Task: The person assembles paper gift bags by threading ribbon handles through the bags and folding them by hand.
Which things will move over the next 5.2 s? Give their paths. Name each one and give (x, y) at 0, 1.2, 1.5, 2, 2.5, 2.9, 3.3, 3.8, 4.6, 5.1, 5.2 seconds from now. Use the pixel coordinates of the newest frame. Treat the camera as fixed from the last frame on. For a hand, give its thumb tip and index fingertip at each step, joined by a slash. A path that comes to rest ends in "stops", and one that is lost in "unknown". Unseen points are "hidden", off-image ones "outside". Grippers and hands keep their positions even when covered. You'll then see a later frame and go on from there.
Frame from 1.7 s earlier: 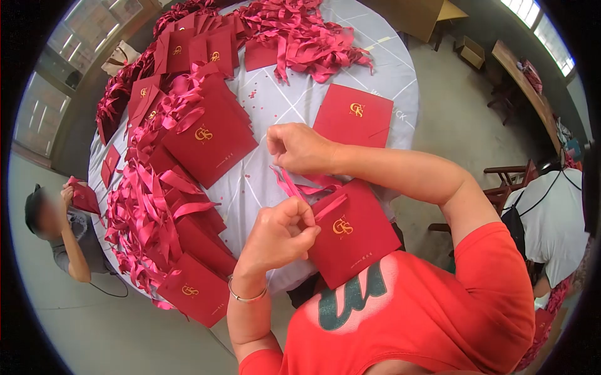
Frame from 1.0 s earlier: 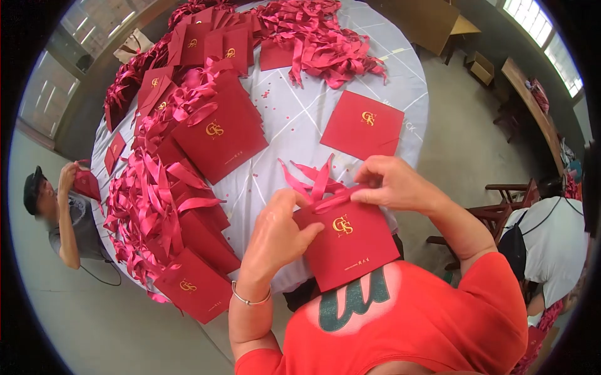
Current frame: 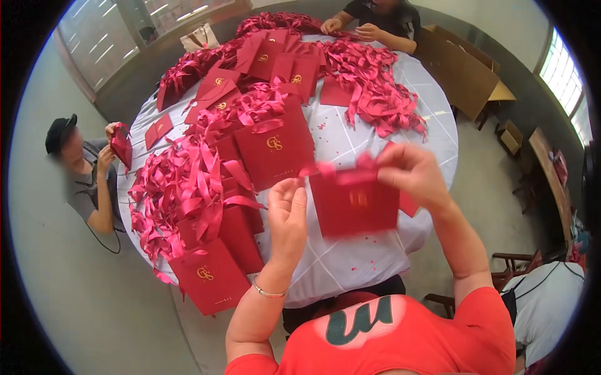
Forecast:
red paper gift bag: (357, 201) (284, 165) stops
red paper gift bag: (408, 202) (398, 176) (402, 175) (363, 252) (351, 251) (349, 251) (346, 256) (348, 266) stops
pink satin ribbon: hidden hidden hidden hidden hidden (353, 112) (361, 124) (367, 198) (368, 202) stops
left hand: (303, 192)/(296, 183) (342, 215)/(342, 204) (340, 213)/(341, 204) (347, 221)/(353, 209) (352, 221)/(340, 219) (356, 223)/(338, 219) (352, 226)/(334, 222) (348, 234)/(343, 237) (348, 237)/(360, 234) (342, 239)/(354, 238) (342, 240)/(354, 238)
right hand: (379, 174)/(379, 162) (399, 197)/(422, 152) (418, 168)/(428, 148) (359, 215)/(359, 207) (368, 152)/(367, 146) (357, 125)/(355, 125) (362, 148)/(359, 145) (373, 232)/(373, 229) (369, 237)/(370, 232) (366, 243)/(367, 238) (366, 242)/(367, 237)

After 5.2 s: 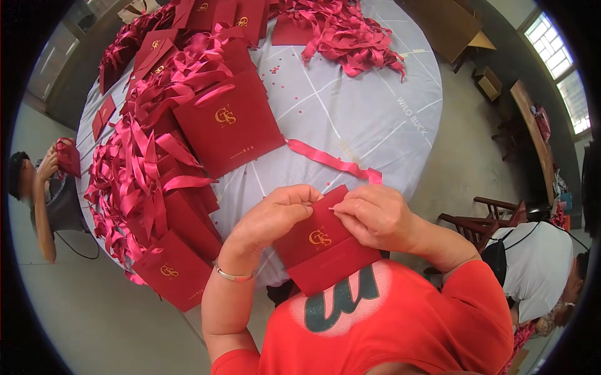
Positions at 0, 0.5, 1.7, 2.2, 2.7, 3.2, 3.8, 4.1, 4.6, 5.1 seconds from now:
red paper gift bag: (325, 243) (327, 244) (337, 251) (336, 250) (333, 249) (335, 248) (329, 246) stops
pink satin ribbon: (340, 165) (340, 167) (373, 190) (332, 193) (352, 193) (352, 194) (347, 190) (346, 193) (366, 240) (366, 230)
left hand: (311, 212)/(326, 207) (311, 213)/(328, 209) (334, 218)/(318, 208) (333, 219)/(320, 208) (331, 215)/(320, 206) (336, 215)/(331, 199) (327, 210)/(322, 199) (327, 208)/(322, 199) (322, 203)/(320, 195) (318, 203)/(319, 195)
right hand: (342, 212)/(342, 209) (343, 215)/(345, 214) (329, 207)/(324, 204) (321, 188)/(314, 184) (320, 145)/(316, 137) (322, 161)/(327, 162) (317, 161)/(325, 149) (356, 208)/(353, 187) (407, 261)/(384, 265) (410, 229)/(416, 211)

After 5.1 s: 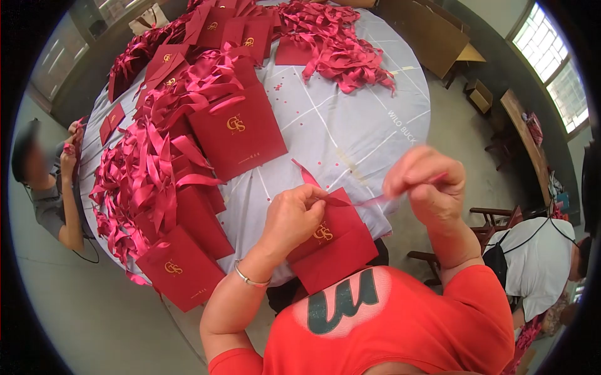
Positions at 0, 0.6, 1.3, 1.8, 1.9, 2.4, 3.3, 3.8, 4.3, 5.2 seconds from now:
red paper gift bag: (330, 241) (334, 235) (341, 232) (338, 235) (337, 235) (339, 236) (339, 236) (339, 237) (341, 239) (351, 236)
pink satin ribbon: (362, 202) (327, 181) (333, 179) (327, 179) (327, 179) (328, 179) (328, 179) (327, 179) (326, 178) (357, 213)
left hand: (318, 202)/(319, 196) (311, 209)/(310, 202) (311, 208)/(318, 208) (311, 204)/(316, 206) (311, 204)/(317, 206) (309, 203)/(316, 205) (309, 205)/(315, 206) (310, 205)/(316, 206) (312, 206)/(316, 209) (325, 221)/(322, 216)
right hand: (398, 200)/(401, 182) (343, 194)/(340, 189) (355, 187)/(349, 175) (339, 203)/(326, 193) (338, 203)/(327, 195) (330, 216)/(323, 207) (328, 213)/(330, 207) (325, 216)/(326, 210) (325, 213)/(324, 208) (333, 207)/(324, 204)

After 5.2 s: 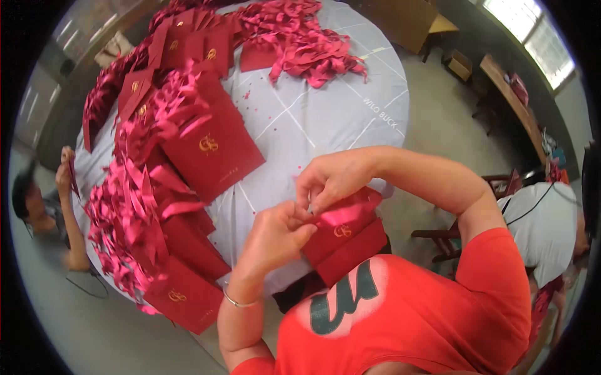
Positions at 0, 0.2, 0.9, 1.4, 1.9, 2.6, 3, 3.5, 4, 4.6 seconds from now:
red paper gift bag: (342, 237) (352, 234) (353, 236) (353, 238) (354, 238) (354, 236) (352, 234) (349, 236) (346, 238) (335, 236)
pink satin ribbon: (344, 214) (350, 225) (359, 227) (357, 228) (339, 221) (336, 224) (336, 220) (336, 221) (325, 215) (297, 193)
left hand: (313, 227)/(309, 222) (320, 233)/(313, 229) (319, 238)/(321, 232) (325, 234)/(321, 228) (325, 229)/(321, 232) (323, 225)/(325, 218) (329, 228)/(327, 221) (330, 230)/(325, 219) (320, 236)/(315, 215) (329, 234)/(327, 223)
right hand: (318, 211)/(308, 210) (323, 219)/(308, 218) (311, 211)/(305, 197) (312, 198)/(312, 193) (311, 200)/(313, 195) (291, 172)/(294, 166) (295, 161)/(294, 157) (313, 174)/(315, 169) (305, 169)/(308, 169) (294, 156)/(296, 156)

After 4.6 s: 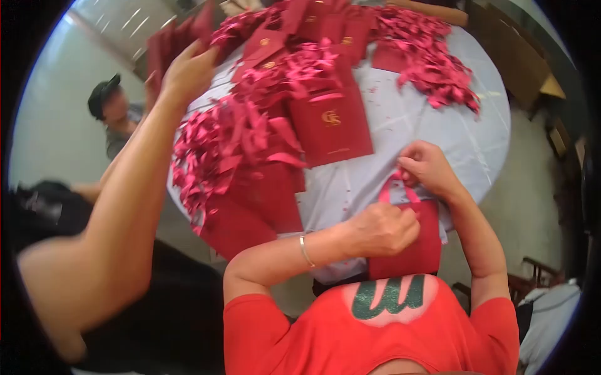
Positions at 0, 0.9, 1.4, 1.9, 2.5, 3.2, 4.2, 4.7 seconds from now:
pink satin ribbon: (387, 192) (395, 211) (401, 206) (402, 204) (400, 191) stops
red paper gift bag: (235, 234) (235, 234) (235, 234) (235, 234) (235, 234) (235, 216) (248, 225) (248, 225)
left hand: (402, 236)/(405, 226) (399, 246)/(410, 230) (397, 266)/(410, 233) (397, 266)/(410, 234) (390, 297)/(405, 264) (390, 280)/(396, 265) (280, 255)/(260, 241) (274, 262)/(256, 250)
right hand: (400, 159)/(401, 160) (400, 152)/(401, 152) (395, 148)/(395, 142) (396, 137)/(401, 136) (288, 213)/(281, 202) (239, 204)/(244, 181) (420, 162)/(420, 153) (419, 165)/(419, 161)

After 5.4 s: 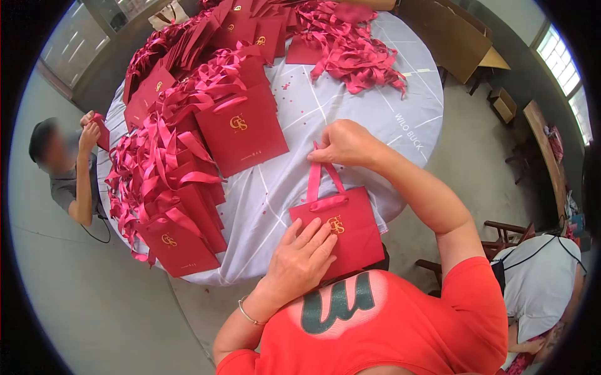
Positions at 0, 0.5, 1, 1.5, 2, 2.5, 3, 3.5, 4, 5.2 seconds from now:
red paper gift bag: (338, 233) (338, 233) (329, 175) (316, 169) (320, 207) (321, 209) (320, 215) (318, 217) (321, 224) (322, 226)
pink satin ribbon: (326, 200) (325, 199) (320, 172) (328, 120) (310, 149) (299, 146) (293, 146) (303, 144) (306, 151) (299, 155)
pink satin ribbon: hidden hidden hidden hidden hidden (316, 75) (320, 102) (338, 120) (337, 123) (332, 121)
left hand: (329, 257)/(334, 237) (337, 273)/(335, 238) (292, 229)/(291, 194) (332, 236)/(343, 225) (324, 211)/(319, 195) (327, 190)/(317, 185) (324, 191)/(313, 182) (303, 181)/(307, 174) (310, 185)/(317, 184) (313, 187)/(322, 189)
right hand: (317, 153)/(333, 151) (311, 153)/(322, 154) (374, 134)/(370, 138) (347, 164)/(334, 160) (355, 123)/(357, 117) (314, 77)/(311, 74) (337, 162)/(333, 151) (331, 210)/(328, 201) (343, 190)/(340, 185) (333, 192)/(326, 184)

